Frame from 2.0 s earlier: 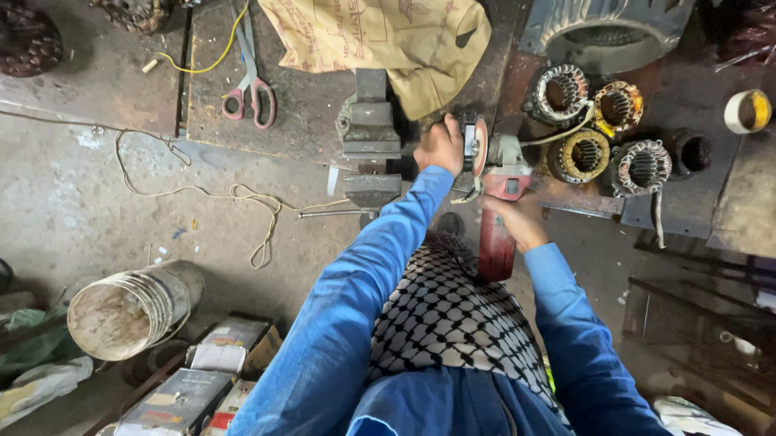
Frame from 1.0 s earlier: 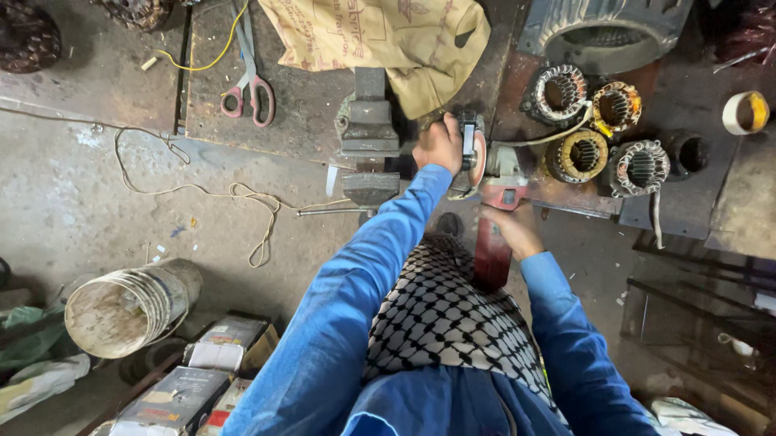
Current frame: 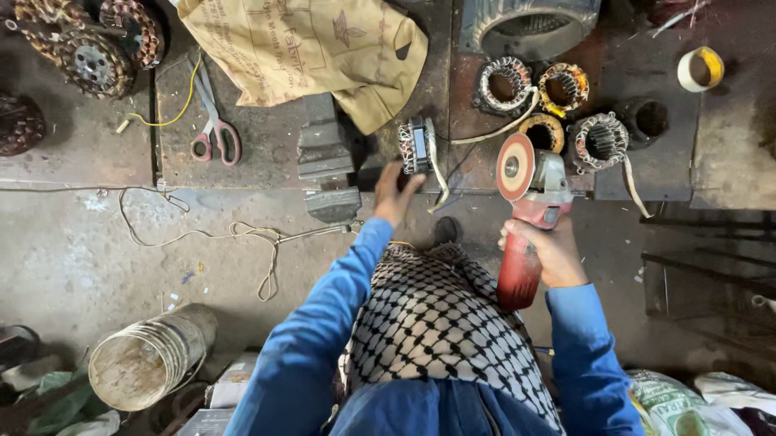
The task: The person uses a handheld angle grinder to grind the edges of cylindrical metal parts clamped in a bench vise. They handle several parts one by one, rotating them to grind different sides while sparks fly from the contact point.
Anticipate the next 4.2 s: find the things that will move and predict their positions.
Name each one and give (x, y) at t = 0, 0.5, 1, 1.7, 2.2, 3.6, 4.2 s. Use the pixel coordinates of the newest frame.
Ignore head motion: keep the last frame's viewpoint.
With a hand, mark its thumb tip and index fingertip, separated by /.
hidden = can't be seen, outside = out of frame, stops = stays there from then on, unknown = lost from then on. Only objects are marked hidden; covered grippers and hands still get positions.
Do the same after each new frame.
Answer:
red angle grinder: (531, 225) (509, 215) (490, 207) (481, 203) stops
small stator with white cable: (417, 145) (428, 165) (426, 166) (427, 166) (430, 166) (436, 165) (436, 167)
left hand: (430, 181)/(409, 164) (427, 149)/(421, 165) (409, 145)/(407, 160) (412, 145)/(408, 161) stops
right hand: (511, 225)/(515, 213) (488, 220)/(489, 212) (471, 211)/(472, 199) (462, 207)/(464, 198) stops

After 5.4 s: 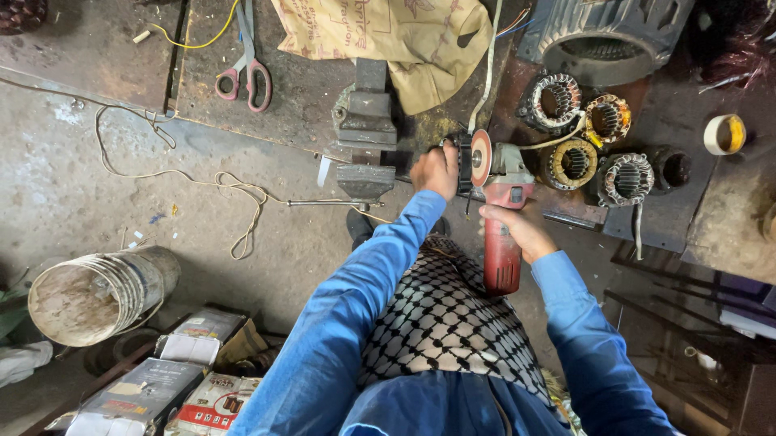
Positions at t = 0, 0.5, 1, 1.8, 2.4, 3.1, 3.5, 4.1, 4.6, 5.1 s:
red angle grinder: (504, 210) (504, 209) (503, 205) (501, 214) (495, 211) (492, 222) (491, 224) (487, 230) (485, 231) (484, 237)
right hand: (484, 212)/(487, 203) (484, 211)/(488, 203) (484, 207)/(487, 201) (482, 214)/(485, 205) (476, 209)/(481, 198) (474, 222)/(479, 209) (473, 223)/(477, 211) (468, 230)/(472, 217) (466, 232)/(469, 222) (465, 237)/(468, 227)

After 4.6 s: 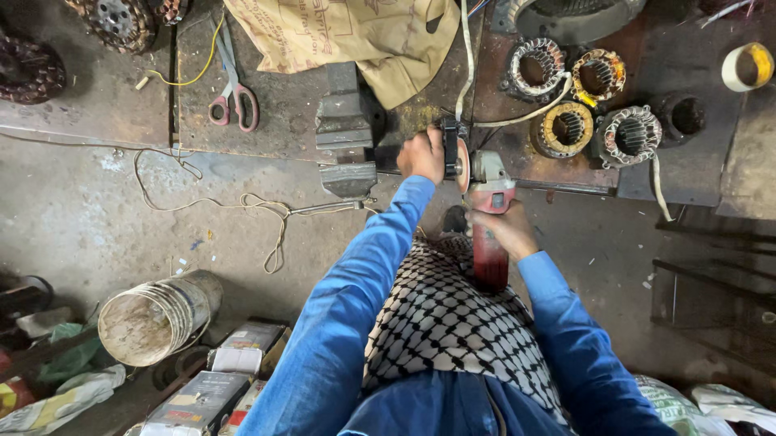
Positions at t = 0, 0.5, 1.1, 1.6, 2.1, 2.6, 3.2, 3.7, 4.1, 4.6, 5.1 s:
red angle grinder: (490, 212) (490, 218) (522, 211) (504, 195) (499, 190) stops
left hand: (433, 123)/(430, 144) (432, 123)/(428, 143) (447, 176)/(434, 165) (426, 114)/(420, 124) (437, 119)/(430, 136) (435, 121)/(435, 145) (435, 123)/(428, 139) (437, 121)/(433, 138) stops
right hand: (470, 215)/(473, 205) (470, 220)/(473, 210) (502, 212)/(505, 205) (483, 200)/(485, 189) (480, 194)/(484, 182) stops

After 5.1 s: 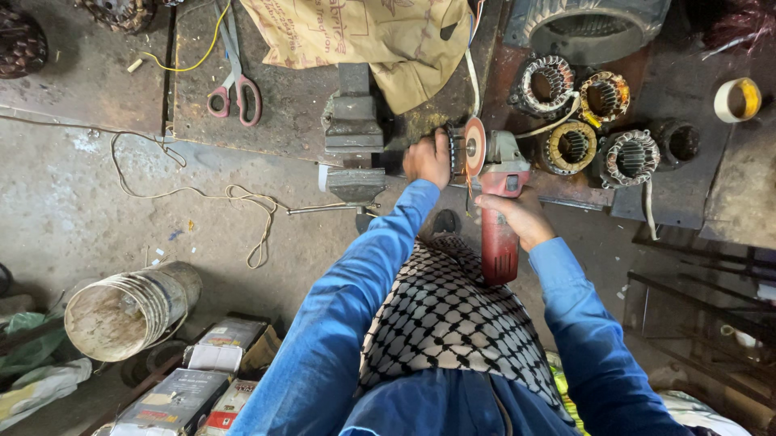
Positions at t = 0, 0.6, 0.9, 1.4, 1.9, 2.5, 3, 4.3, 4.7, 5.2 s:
red angle grinder: (501, 199) (500, 198) (499, 198) (498, 197) (499, 197) (496, 200) (498, 203) (514, 245) (554, 238) (576, 185)
small stator with white cable: (457, 154) (457, 154) (457, 153) (457, 153) (457, 152) (459, 151) (458, 155) (439, 157) (444, 147) (370, 262)
left hand: (443, 128)/(436, 146) (442, 128)/(435, 148) (442, 129)/(436, 148) (442, 129)/(437, 146) (443, 130)/(437, 146) (443, 126)/(435, 144) (444, 124)/(434, 144) (424, 122)/(412, 124) (461, 168)/(442, 161) (386, 284)/(369, 266)
right hand: (480, 200)/(483, 192) (480, 200)/(482, 188) (480, 200)/(482, 190) (479, 199)/(483, 188) (481, 198)/(485, 186) (477, 201)/(483, 188) (476, 203)/(484, 188) (496, 245)/(500, 234) (538, 234)/(544, 220) (557, 194)/(561, 187)

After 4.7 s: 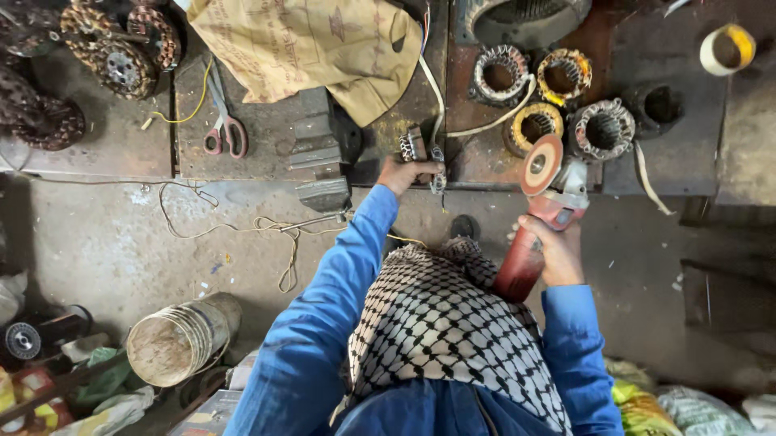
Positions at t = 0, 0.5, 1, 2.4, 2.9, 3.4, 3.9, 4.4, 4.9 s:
red angle grinder: (543, 223) (563, 167) (538, 156) (629, 269) (583, 213) (586, 201) (519, 176) (474, 156) (468, 148)
small stator with white cable: (415, 149) (380, 255) (330, 372) hidden (355, 302) stops
small stator with white cable: (501, 75) (501, 75) hidden (505, 78) (412, 119) (399, 112) (414, 130) stops
left hand: (442, 167)/(430, 165) (390, 290)/(373, 275) (354, 383)/(319, 389) (498, 110)/(495, 87) (437, 125)/(425, 97) (396, 94)/(395, 100) (390, 106)/(397, 117) (391, 103)/(396, 119) (390, 105)/(398, 124)
right hand: (524, 220)/(531, 206) (546, 179)/(549, 172) (520, 140)/(522, 139) (614, 261)/(626, 251) (566, 210)/(575, 197) (569, 201)/(579, 186) (501, 181)/(505, 170) (457, 167)/(459, 155) (452, 160)/(453, 148)

